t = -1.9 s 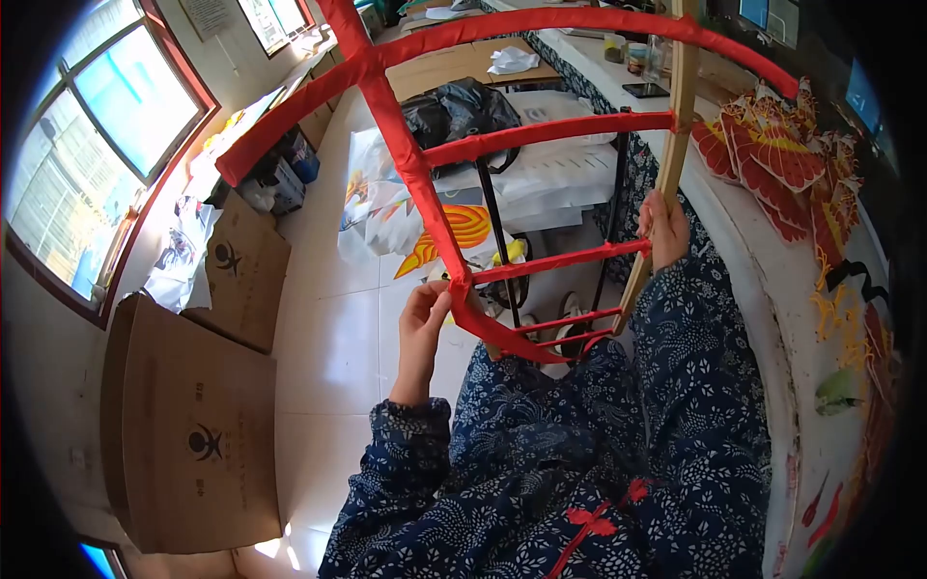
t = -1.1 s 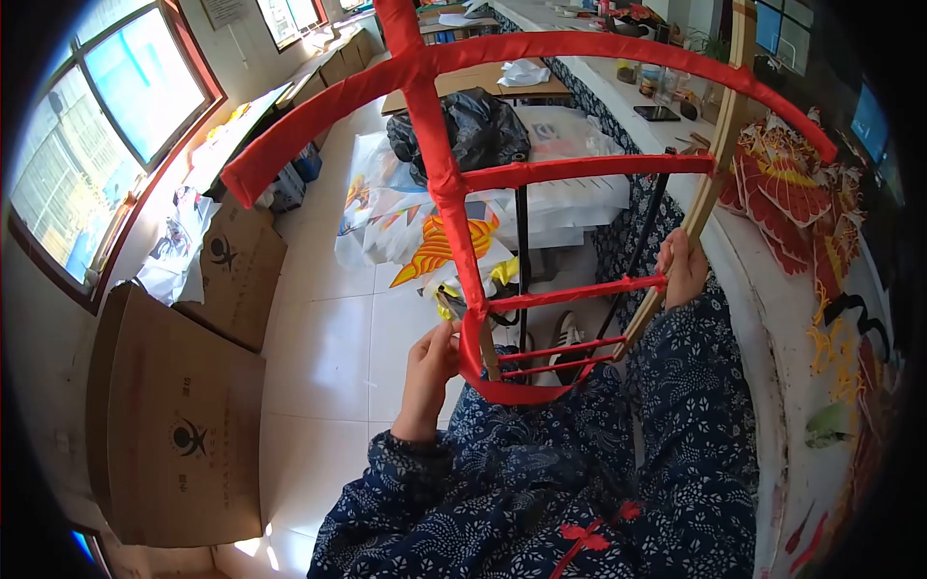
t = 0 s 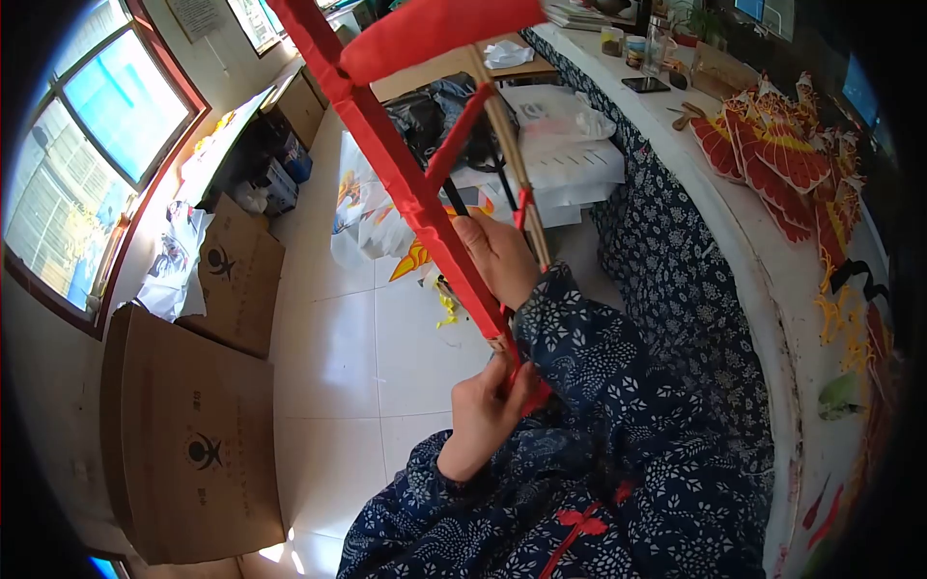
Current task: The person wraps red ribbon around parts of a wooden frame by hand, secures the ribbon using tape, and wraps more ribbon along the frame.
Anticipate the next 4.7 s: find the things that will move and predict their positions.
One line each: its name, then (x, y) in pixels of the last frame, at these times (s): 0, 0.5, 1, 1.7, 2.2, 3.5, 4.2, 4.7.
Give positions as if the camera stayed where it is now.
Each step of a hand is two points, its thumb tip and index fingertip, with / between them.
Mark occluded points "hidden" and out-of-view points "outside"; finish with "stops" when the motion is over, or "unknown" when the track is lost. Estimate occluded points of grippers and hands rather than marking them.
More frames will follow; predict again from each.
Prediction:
wooden frame partly wrapped in red: (449, 152) (450, 146) (574, 138) (588, 150) (580, 145) hidden (591, 154) (551, 161)
long red ribbon: (536, 395) (511, 398) (488, 356) (506, 369) (484, 356) (469, 359) (471, 364) (511, 381)
left hand: (524, 366)/(506, 381) (490, 352)/(479, 370) (455, 286)/(444, 295) (467, 292)/(461, 304) (454, 281)/(449, 289) (482, 293)/(464, 290) (476, 306)/(454, 284) (454, 327)/(446, 287)
right hand: (458, 218)/(453, 244) (456, 215)/(456, 234) (503, 187)/(511, 221) (501, 168)/(504, 208) (519, 164)/(532, 211) unknown

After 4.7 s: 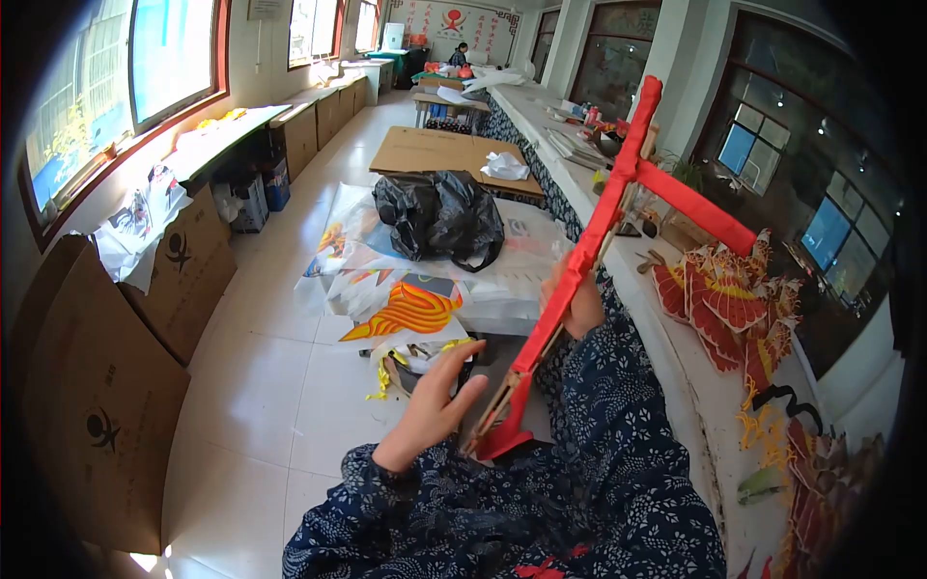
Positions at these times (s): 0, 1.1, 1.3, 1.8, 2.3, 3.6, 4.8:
wooden frame partly wrapped in red: (575, 275) (584, 258) (592, 253) (599, 251) (591, 250) (614, 248) (555, 233)
long red ribbon: (504, 439) (599, 408) (585, 413) (568, 446) (567, 454) hidden (612, 405)
left hand: (482, 381)/(481, 347) (613, 371)/(616, 370) (624, 367)/(624, 366) (639, 363)/(636, 358) (643, 361)/(637, 354) (635, 350)/(631, 342) (591, 297)/(586, 299)
right hand: (578, 251)/(567, 290) (606, 327)/(589, 322) (603, 410)/(589, 406) (566, 460)/(567, 435) (562, 474)/(560, 440) (569, 459)/(579, 427) (620, 392)/(606, 387)

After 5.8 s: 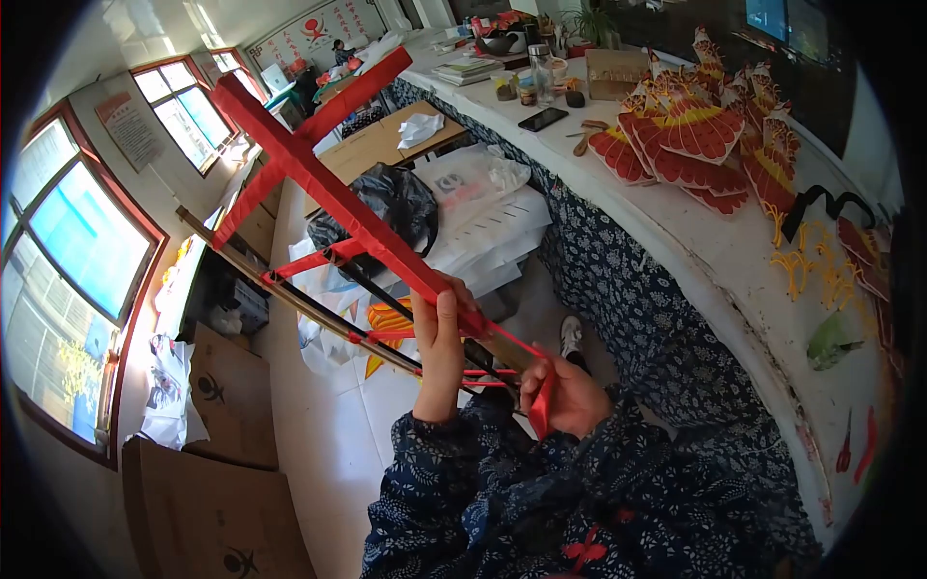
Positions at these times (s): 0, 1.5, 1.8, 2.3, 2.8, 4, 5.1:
wooden frame partly wrapped in red: (352, 246) (362, 248) (367, 249) (374, 244) (364, 260) (361, 237) (359, 258)
long red ribbon: (543, 394) (491, 388) (490, 398) (460, 384) (462, 394) (491, 402) (565, 204)
left hand: (448, 289)/(456, 281) (433, 288)/(440, 280) (439, 289)/(445, 281) (448, 288)/(451, 278) (482, 332)/(447, 284) (471, 314)/(443, 280) (452, 339)/(443, 318)
right hand: (540, 344)/(538, 368) (500, 340)/(473, 340) (495, 345)/(469, 349) (463, 359)/(447, 371) (446, 412)/(444, 403) (494, 402)/(489, 375) (586, 179)/(571, 162)

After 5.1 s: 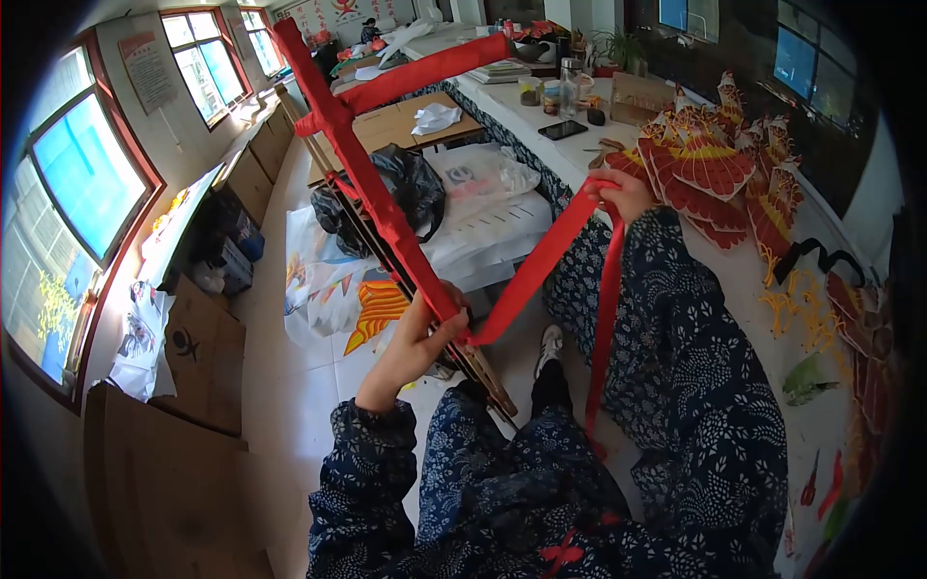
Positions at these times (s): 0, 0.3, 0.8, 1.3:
wooden frame partly wrapped in red: (384, 224) (373, 209) (336, 238) (374, 205)
long red ribbon: (579, 211) (540, 154) (552, 152) (299, 51)
left hand: (464, 318)/(457, 297) (458, 322)/(455, 295) (436, 345)/(437, 310) (467, 305)/(462, 265)
right hand: (603, 192)/(592, 173) (559, 142)/(540, 129) (555, 36)/(560, 42) (237, 21)/(234, 23)

